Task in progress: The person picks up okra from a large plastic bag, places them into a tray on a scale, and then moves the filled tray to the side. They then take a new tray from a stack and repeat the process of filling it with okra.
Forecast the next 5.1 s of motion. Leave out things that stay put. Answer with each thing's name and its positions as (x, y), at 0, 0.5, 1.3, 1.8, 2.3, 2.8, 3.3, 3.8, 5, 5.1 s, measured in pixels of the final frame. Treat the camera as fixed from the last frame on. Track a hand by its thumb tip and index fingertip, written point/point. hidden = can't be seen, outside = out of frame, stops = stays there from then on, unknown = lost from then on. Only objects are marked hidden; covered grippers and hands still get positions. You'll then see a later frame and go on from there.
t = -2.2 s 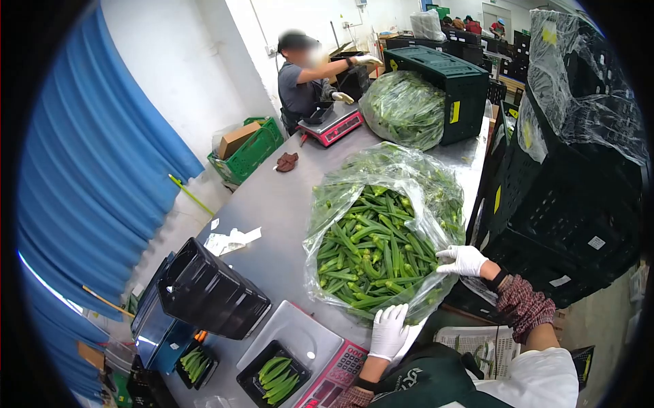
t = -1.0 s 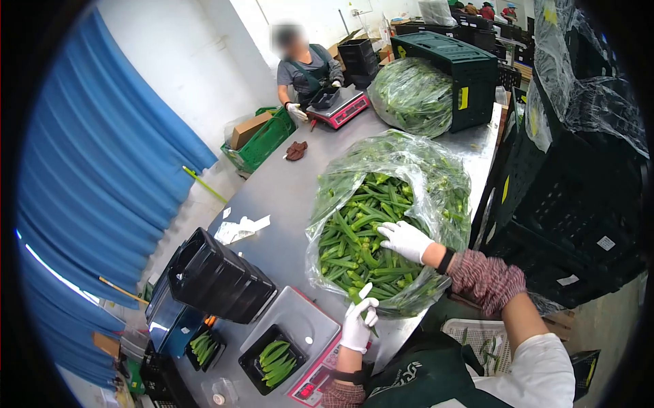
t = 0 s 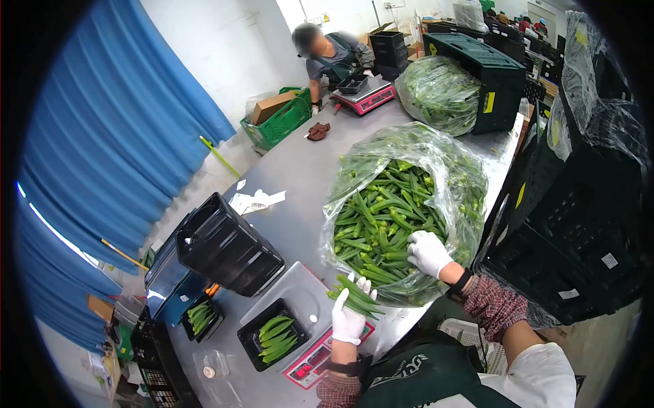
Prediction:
bunch of okra: (357, 298) (354, 297) (323, 303) (260, 336) (277, 334) stops
left hand: (345, 291)/(351, 275) (322, 291)/(351, 275) (323, 308)/(316, 292) (262, 350)/(265, 334) (238, 378)/(231, 367) (269, 342)/(250, 328) (282, 339)/(266, 328) (286, 337)/(269, 320) (364, 226)/(371, 207) (364, 226)/(370, 209)
right hand: (409, 256)/(412, 249) (389, 256)/(387, 246) (330, 318)/(313, 289) (272, 347)/(249, 324) (294, 319)/(275, 294) (298, 345)/(280, 332) (286, 317)/(284, 310) (431, 302)/(438, 296) (454, 255)/(453, 242) (422, 235)/(425, 226)

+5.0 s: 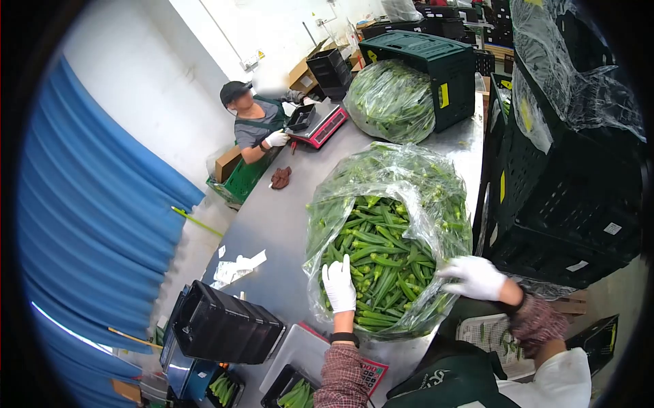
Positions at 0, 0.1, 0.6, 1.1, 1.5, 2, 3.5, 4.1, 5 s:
bunch of okra: hidden hidden hidden (351, 331) (386, 331) (353, 350) (271, 403) (292, 397) (292, 397)
okra pod: hidden hidden (376, 232) (441, 297) hidden hidden hidden hidden hidden
left hand: (347, 277)/(348, 256) (347, 277)/(348, 258) (350, 269)/(347, 254) (330, 310)/(333, 294) (372, 316)/(381, 298) (333, 345)/(343, 327) outside outside outside/(263, 400)
right hand: (445, 290)/(441, 276) (406, 275)/(408, 263) (379, 247)/(382, 237) (454, 303)/(449, 285) (400, 322)/(390, 310) (367, 255)/(360, 250) outside/(251, 400) (304, 376)/(282, 367) (281, 384)/(276, 381)

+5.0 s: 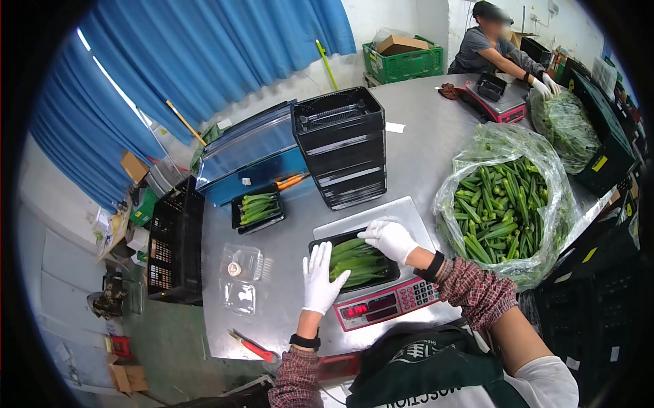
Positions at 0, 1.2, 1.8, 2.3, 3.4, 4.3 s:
black plastic tray: (355, 260) (353, 260) (277, 233) (256, 202) stops
black plastic tray: (337, 112) (337, 112) (332, 115) (334, 103) (368, 252) (368, 252)
bunch of okra: (357, 260) (357, 260) (275, 233) (255, 200) (264, 201) (264, 201)
okra pod: hidden (313, 284) (241, 259) (229, 230) (351, 264) (364, 269)
left hand: (347, 272)/(325, 243) (322, 281)/(300, 264) (247, 255)/(234, 242) (229, 224)/(219, 221) (415, 268)/(410, 242) (493, 227)/(492, 208)
right hand: (366, 238)/(360, 233) (370, 244)/(365, 238) (372, 124)/(365, 113) (369, 121)/(369, 114) (504, 222)/(497, 197) (539, 232)/(541, 215)

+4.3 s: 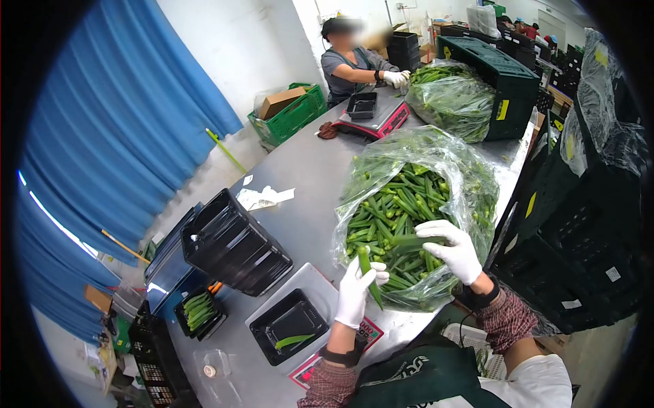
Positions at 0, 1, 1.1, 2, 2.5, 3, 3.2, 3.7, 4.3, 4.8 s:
bunch of okra: (369, 275) (381, 304) (375, 304) (357, 293) (362, 288) (361, 294) (369, 296) (364, 296) (377, 299) (275, 333)
left hand: (372, 269)/(369, 249) (385, 297)/(388, 281) (381, 301)/(383, 282) (339, 282)/(357, 263) (343, 272)/(363, 260) (324, 282)/(358, 264) (333, 282)/(368, 267) (331, 285)/(354, 268) (367, 288)/(379, 279) (267, 339)/(278, 325)
right hand: (424, 251)/(418, 234) (375, 284)/(369, 268) (381, 262)/(379, 245) (398, 212)/(397, 204) (364, 294)/(363, 265) (364, 243)/(352, 235) (340, 267)/(327, 248) (387, 317)/(400, 309) (447, 330)/(449, 297) (292, 339)/(270, 322)

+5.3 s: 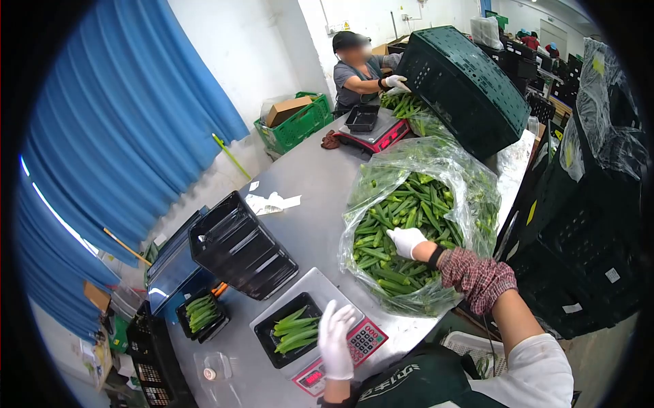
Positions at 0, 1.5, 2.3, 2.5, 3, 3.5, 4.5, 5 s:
bunch of okra: hidden (374, 290) (378, 308) (370, 309) (343, 311) (293, 328) (295, 334) (295, 334)
left hand: (342, 322)/(334, 304) (367, 281)/(370, 265) (372, 302)/(379, 280) (359, 299)/(373, 280) (331, 308)/(331, 293) (284, 341)/(270, 328) (390, 303)/(377, 284) (377, 271)/(378, 266)
right hand: (395, 246)/(390, 235) (402, 286)/(398, 283) (378, 299)/(370, 276) (393, 281)/(386, 269) (351, 327)/(344, 292) (302, 338)/(283, 326) (381, 235)/(381, 234) (404, 235)/(402, 233)

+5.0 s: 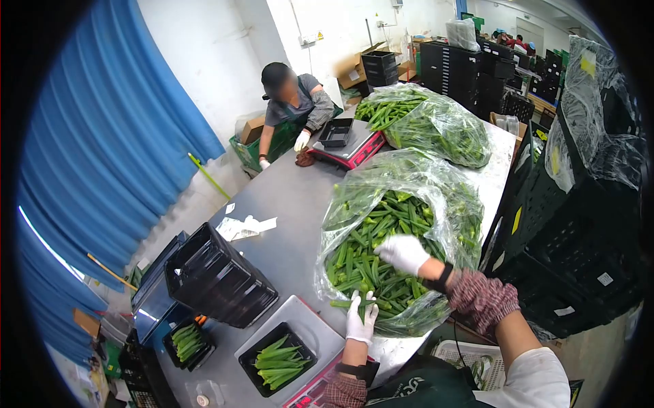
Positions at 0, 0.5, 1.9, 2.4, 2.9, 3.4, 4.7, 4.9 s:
black plastic tray: (278, 359) (278, 359) (278, 359) (278, 359) (278, 359) (278, 359) (283, 350) (261, 350)
bunch of okra: (353, 304) (350, 308) (332, 340) (326, 342) (323, 352) (271, 369) (274, 355) (252, 358)
okra pod: hidden hidden hidden hidden hidden (302, 394) (257, 397) (238, 399)
left hand: (356, 297)/(358, 290) (352, 308)/(351, 296) (345, 334)/(340, 316) (332, 343)/(335, 323) (331, 353)/(336, 341) (305, 385)/(299, 370) (264, 393)/(252, 381) (241, 393)/(229, 384)
right hand: (382, 260)/(379, 257) (387, 239)/(388, 239) (385, 303)/(379, 301) (358, 282)/(354, 276) (320, 350)/(309, 315) (270, 381)/(265, 372) (304, 346)/(308, 342) (272, 340)/(275, 339)

